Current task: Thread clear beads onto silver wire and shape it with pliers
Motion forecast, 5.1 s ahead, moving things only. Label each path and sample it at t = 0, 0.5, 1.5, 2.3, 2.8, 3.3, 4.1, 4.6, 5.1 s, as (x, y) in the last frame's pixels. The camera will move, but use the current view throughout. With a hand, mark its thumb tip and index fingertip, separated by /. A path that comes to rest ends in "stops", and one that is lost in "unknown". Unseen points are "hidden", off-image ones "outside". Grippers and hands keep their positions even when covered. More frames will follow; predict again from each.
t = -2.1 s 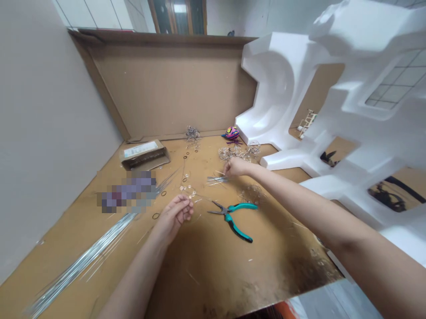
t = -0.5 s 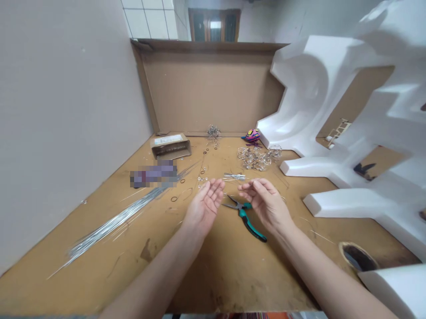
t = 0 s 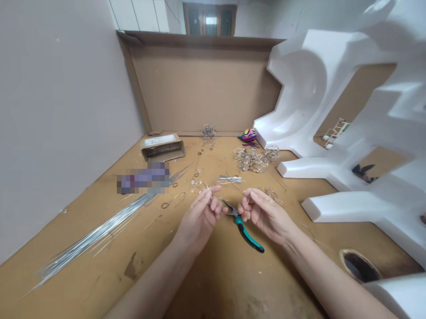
teal-handled needle-nose pliers: (239, 221) (239, 221) (239, 221) (239, 221) (239, 221) (240, 220) (240, 217) (252, 225) (267, 203)
thin silver wire piece: (228, 191) (224, 199) (230, 202) (227, 203) (233, 209) (224, 204) (222, 208) (220, 210) (219, 198)
left hand: (213, 192)/(219, 187) (213, 192)/(213, 194) (220, 196)/(224, 197) (218, 195)/(220, 199) (230, 203)/(231, 206) (225, 199)/(224, 201) (220, 200)/(221, 200) (221, 201)/(218, 203) (214, 199)/(214, 199)
right hand: (252, 193)/(244, 194) (247, 204)/(239, 208) (241, 205)/(239, 208) (244, 208)/(238, 209) (235, 216)/(236, 227) (245, 233)/(248, 211) (258, 228)/(250, 215) (266, 229)/(259, 215) (280, 217)/(272, 203)

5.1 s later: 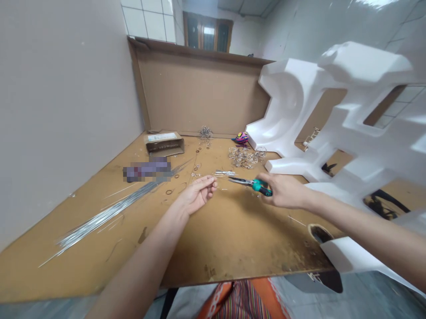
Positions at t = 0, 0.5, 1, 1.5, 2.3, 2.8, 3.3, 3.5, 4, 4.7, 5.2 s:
teal-handled needle-nose pliers: (256, 184) (256, 191) (259, 194) (252, 189) (250, 188) (254, 197) (258, 168) (247, 164) (245, 177) (241, 187) (248, 186)
thin silver wire piece: (219, 180) (222, 187) (222, 189) (222, 189) (221, 189) (225, 192) (223, 184) (221, 183) (223, 184) (231, 195) (241, 198)
left hand: (216, 181)/(215, 181) (218, 183)/(219, 183) (216, 182)/(218, 181) (217, 183)/(219, 182) (218, 184)/(220, 183) (226, 184)/(225, 187) (220, 186)/(220, 190) (218, 190)/(217, 195) (219, 195)/(221, 194) (227, 198)/(239, 195) (222, 199)/(241, 193)
right hand: (265, 196)/(259, 186) (263, 193)/(259, 183) (269, 196)/(263, 187) (259, 183)/(257, 177) (256, 187)/(257, 182) (270, 202)/(263, 200) (257, 182)/(253, 180) (244, 176)/(241, 171) (242, 191)/(239, 187) (239, 202)/(240, 193) (242, 207)/(242, 196)

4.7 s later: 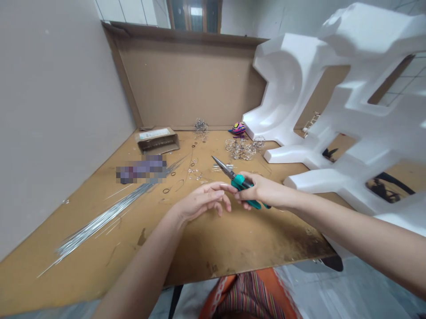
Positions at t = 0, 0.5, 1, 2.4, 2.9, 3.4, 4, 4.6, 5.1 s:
teal-handled needle-nose pliers: (238, 182) (245, 180) (242, 185) (265, 192) (263, 194) (259, 201) (254, 207) (239, 204) (239, 204)
thin silver wire piece: (228, 191) (239, 193) (234, 196) (229, 186) (230, 187) (232, 191) (228, 191) (226, 186) (238, 170)
left hand: (224, 194)/(236, 190) (217, 197)/(238, 189) (231, 198)/(234, 193) (224, 185)/(226, 182) (225, 188)/(228, 184) (228, 186)/(229, 185) (224, 184)/(226, 182) (223, 183)/(226, 182) (209, 175)/(219, 177)
right hand: (236, 197)/(237, 188) (240, 202)/(240, 191) (237, 205)/(236, 193) (272, 186)/(260, 179) (271, 185)/(260, 180) unknown

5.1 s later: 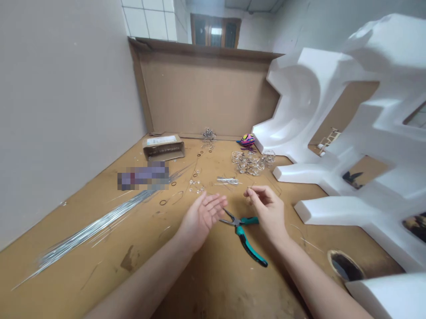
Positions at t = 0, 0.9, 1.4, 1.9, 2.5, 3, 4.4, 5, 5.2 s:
thin silver wire piece: (243, 191) (233, 212) (229, 203) (228, 203) (227, 210) (228, 208) (230, 210) (230, 209) (231, 206)
left hand: (210, 193)/(221, 196) (219, 199)/(223, 197) (223, 197)/(227, 197) (219, 203)/(222, 202) (225, 209)/(224, 213) (222, 206)/(221, 210) (218, 202)/(224, 201) (218, 202)/(226, 206) (218, 203)/(227, 205)
right hand: (250, 192)/(249, 192) (246, 199)/(247, 196) (247, 196)/(244, 204) (237, 203)/(238, 204) (234, 209)/(233, 215) (236, 208)/(235, 212) (238, 211)/(234, 213) (235, 213)/(233, 222) (239, 213)/(236, 221)

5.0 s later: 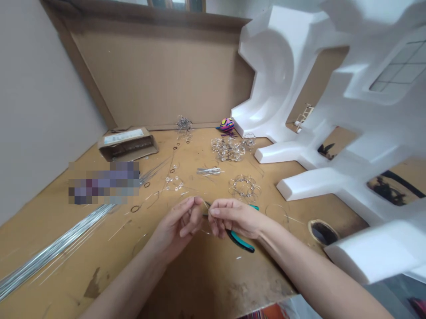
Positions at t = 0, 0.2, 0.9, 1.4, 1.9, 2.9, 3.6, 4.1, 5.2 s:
teal-handled needle-nose pliers: (233, 235) (233, 235) (233, 235) (223, 222) (234, 213) (223, 233) (222, 248) (231, 237) (228, 238)
thin silver wire piece: (206, 206) (207, 202) (195, 204) (188, 206) (186, 207) (183, 209) (189, 222) (192, 215) (190, 221)
left hand: (193, 200)/(202, 202) (193, 201)/(203, 201) (182, 193)/(193, 197) (175, 193)/(181, 197) (172, 193)/(177, 199) (172, 195)/(174, 201) (174, 199)/(185, 209) (175, 196)/(183, 203) (185, 203)/(190, 207)
right hand: (212, 210)/(212, 219) (215, 209)/(214, 218) (217, 210)/(216, 210) (244, 239)/(226, 211) (248, 226)/(236, 220) (239, 249)/(213, 235) (231, 269)/(212, 250) (243, 255)/(218, 239) (239, 255)/(219, 249)

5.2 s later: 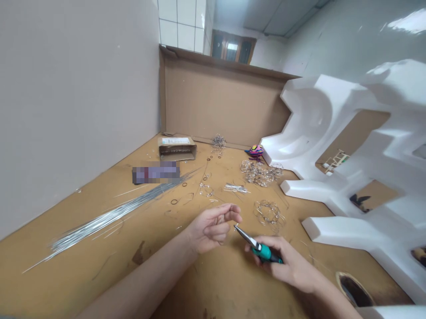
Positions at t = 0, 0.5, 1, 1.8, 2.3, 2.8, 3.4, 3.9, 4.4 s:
teal-handled needle-nose pliers: (261, 250) (265, 243) (267, 243) (270, 245) (272, 247) (260, 245) (245, 232) (272, 224) (272, 224)
thin silver wire piece: (234, 223) (235, 218) (236, 220) (237, 220) (237, 224) (235, 216) (234, 210) (238, 213) (241, 208)
right hand: (269, 270)/(250, 258) (280, 264)/(254, 240) (285, 264)/(258, 238) (286, 265)/(258, 240) (287, 267)/(262, 251) (272, 259)/(256, 236) (246, 239)/(242, 226) (243, 218)/(241, 227) (254, 214)/(248, 215)

